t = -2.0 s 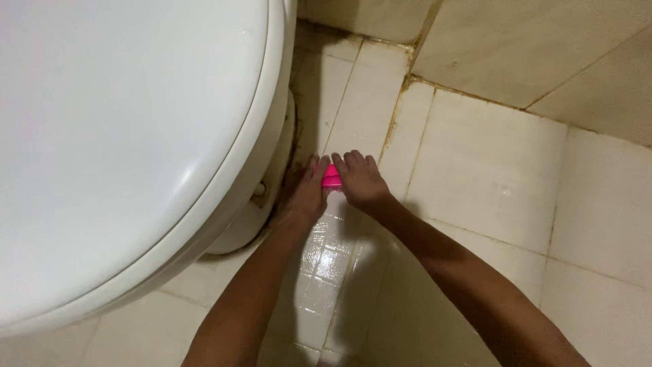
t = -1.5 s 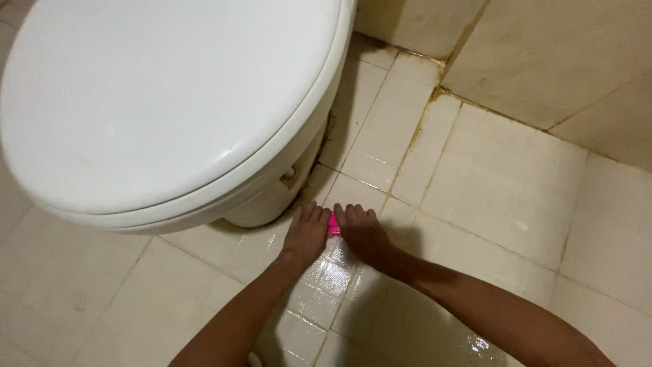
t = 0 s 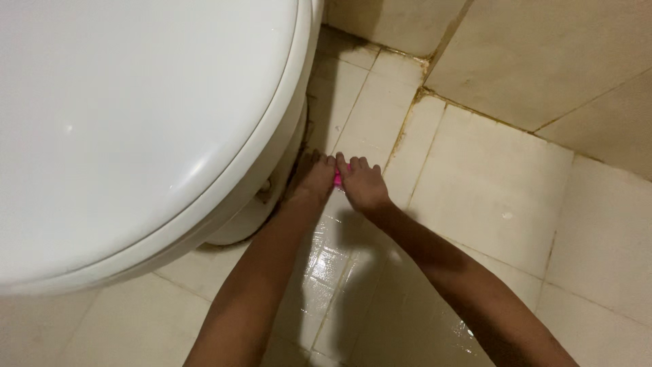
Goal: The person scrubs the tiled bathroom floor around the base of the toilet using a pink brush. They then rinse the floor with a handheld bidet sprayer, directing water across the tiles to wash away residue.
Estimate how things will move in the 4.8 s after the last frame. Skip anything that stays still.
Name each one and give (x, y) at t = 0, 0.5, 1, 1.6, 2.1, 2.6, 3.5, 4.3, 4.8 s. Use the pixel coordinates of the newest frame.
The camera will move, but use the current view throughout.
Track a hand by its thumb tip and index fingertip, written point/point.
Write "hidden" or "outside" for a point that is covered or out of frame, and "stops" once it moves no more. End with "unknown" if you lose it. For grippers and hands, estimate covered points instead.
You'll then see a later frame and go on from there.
pink scrub brush: (337, 176) (300, 232) (266, 258) (296, 246) (302, 246) (265, 315) (274, 311) (233, 326) (235, 290)
left hand: (325, 181)/(327, 161) (291, 233)/(289, 219) (260, 260)/(260, 240) (287, 240)/(288, 236) (277, 239)/(278, 235) (253, 303)/(256, 303) (251, 308)/(264, 293) (221, 326)/(223, 309) (225, 287)/(234, 254)
right hand: (347, 184)/(342, 154) (320, 253)/(304, 217) (280, 267)/(265, 240) (292, 256)/(295, 235) (297, 252)/(309, 234) (259, 324)/(272, 302) (282, 322)/(285, 301) (244, 330)/(244, 318) (245, 301)/(239, 272)

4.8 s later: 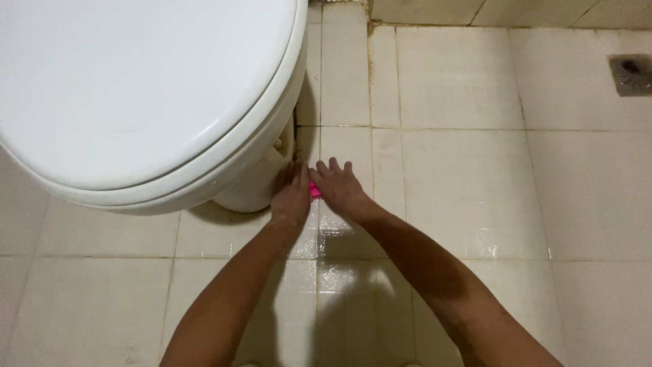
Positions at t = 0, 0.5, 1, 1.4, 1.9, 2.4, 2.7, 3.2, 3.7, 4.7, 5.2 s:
pink scrub brush: (315, 189) (330, 218) (341, 181) (335, 186) (293, 224) (315, 176) (326, 175) (331, 221) (322, 245) (275, 278) (318, 240)
left hand: (304, 192)/(303, 159) (324, 226)/(324, 193) (347, 195)/(334, 157) (333, 199)/(325, 169) (292, 232)/(280, 205) (305, 185)/(304, 154) (314, 181)/(313, 152) (318, 218)/(326, 197) (309, 237)/(324, 223) (263, 274)/(283, 261) (307, 236)/(328, 220)
right hand: (327, 192)/(313, 169) (346, 225)/(331, 193) (353, 190)/(344, 155) (349, 204)/(342, 174) (306, 221)/(294, 202) (327, 184)/(322, 163) (335, 182)/(332, 159) (338, 234)/(340, 214) (321, 255)/(332, 242) (279, 294)/(289, 281) (318, 256)/(327, 242)

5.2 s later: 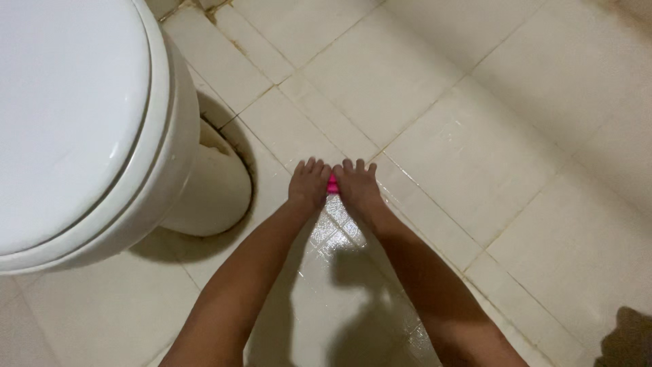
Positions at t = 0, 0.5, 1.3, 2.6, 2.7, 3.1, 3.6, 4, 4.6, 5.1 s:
pink scrub brush: (332, 183) (339, 189) (297, 230) (344, 256) (349, 238) (355, 207) (367, 265) (367, 317) (369, 338) (395, 250)
left hand: (322, 192)/(325, 166) (329, 197)/(331, 174) (286, 231)/(287, 212) (342, 275)/(338, 230) (345, 255)/(342, 212) (349, 220)/(348, 193) (357, 259)/(365, 240) (360, 310)/(372, 290) (358, 344)/(375, 312) (386, 259)/(396, 226)
right hand: (344, 190)/(340, 174) (348, 197)/(345, 182) (304, 240)/(304, 220) (351, 266)/(350, 228) (355, 250)/(355, 213) (356, 220)/(365, 199) (364, 279)/(377, 259) (361, 332)/(378, 314) (375, 347)/(385, 328) (399, 256)/(407, 240)

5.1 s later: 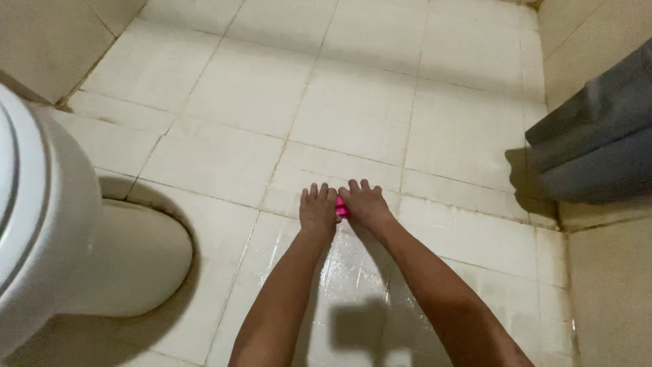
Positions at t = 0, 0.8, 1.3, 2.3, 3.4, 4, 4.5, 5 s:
pink scrub brush: (340, 208) (363, 264) (382, 261) (380, 277) (363, 226) (399, 317) (425, 295) (452, 206)
left hand: (338, 219)/(331, 189) (363, 276)/(357, 240) (378, 276)/(374, 241) (377, 292)/(371, 257) (361, 241)/(354, 211) (397, 333)/(395, 294) (412, 300)/(420, 274) (445, 215)/(445, 188)
right hand: (346, 209)/(345, 194) (373, 268)/(372, 250) (386, 282)/(385, 246) (387, 298)/(392, 268) (374, 242)/(373, 217) (411, 338)/(410, 305) (444, 306)/(437, 281) (459, 220)/(466, 197)

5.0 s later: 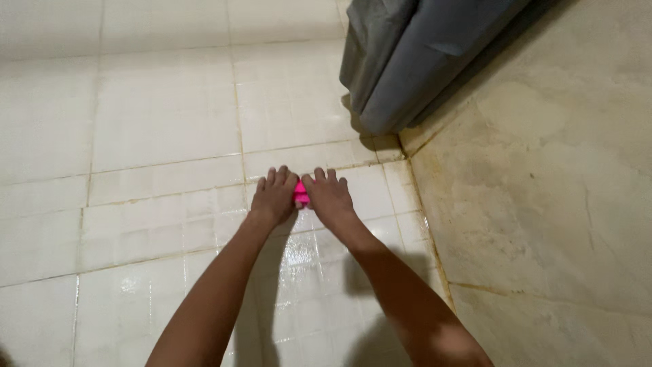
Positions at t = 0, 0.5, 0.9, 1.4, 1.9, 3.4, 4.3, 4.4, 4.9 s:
pink scrub brush: (301, 193) (318, 234) (319, 290) (335, 207) (340, 191) (326, 183) (372, 261) (377, 242) (374, 160)
left hand: (299, 203)/(292, 175) (314, 245)/(309, 218) (312, 302)/(308, 270) (328, 221)/(325, 192) (334, 203)/(330, 172) (324, 198)/(315, 168) (367, 271)/(364, 242) (372, 252)/(368, 224) (367, 171)/(366, 142)
right hand: (309, 205)/(308, 181) (325, 249)/(327, 227) (328, 304)/(328, 280) (341, 221)/(346, 199) (345, 204)/(350, 180) (333, 197)/(338, 174) (370, 275)/(382, 255) (376, 254)/(388, 235) (378, 173)/(385, 152)

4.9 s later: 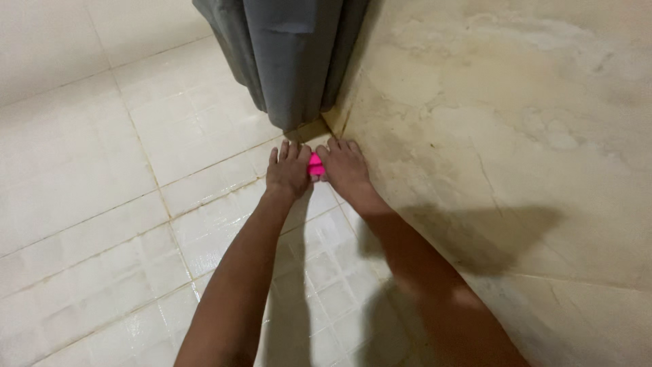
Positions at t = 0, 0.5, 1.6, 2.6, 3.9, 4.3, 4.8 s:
pink scrub brush: (316, 165) (327, 215) (358, 364) (393, 281) (421, 349) (408, 343) (279, 356)
left hand: (313, 178)/(304, 148) (324, 227)/(315, 197) outside/(344, 336) (388, 293)/(381, 261) (414, 361)/(402, 325) (394, 344)/(394, 318) (286, 362)/(262, 337)
right hand: (322, 177)/(323, 155) (326, 234)/(332, 206) outside/(363, 356) (399, 298)/(402, 273) outside/(425, 341) (412, 360)/(414, 336) outside/(280, 343)

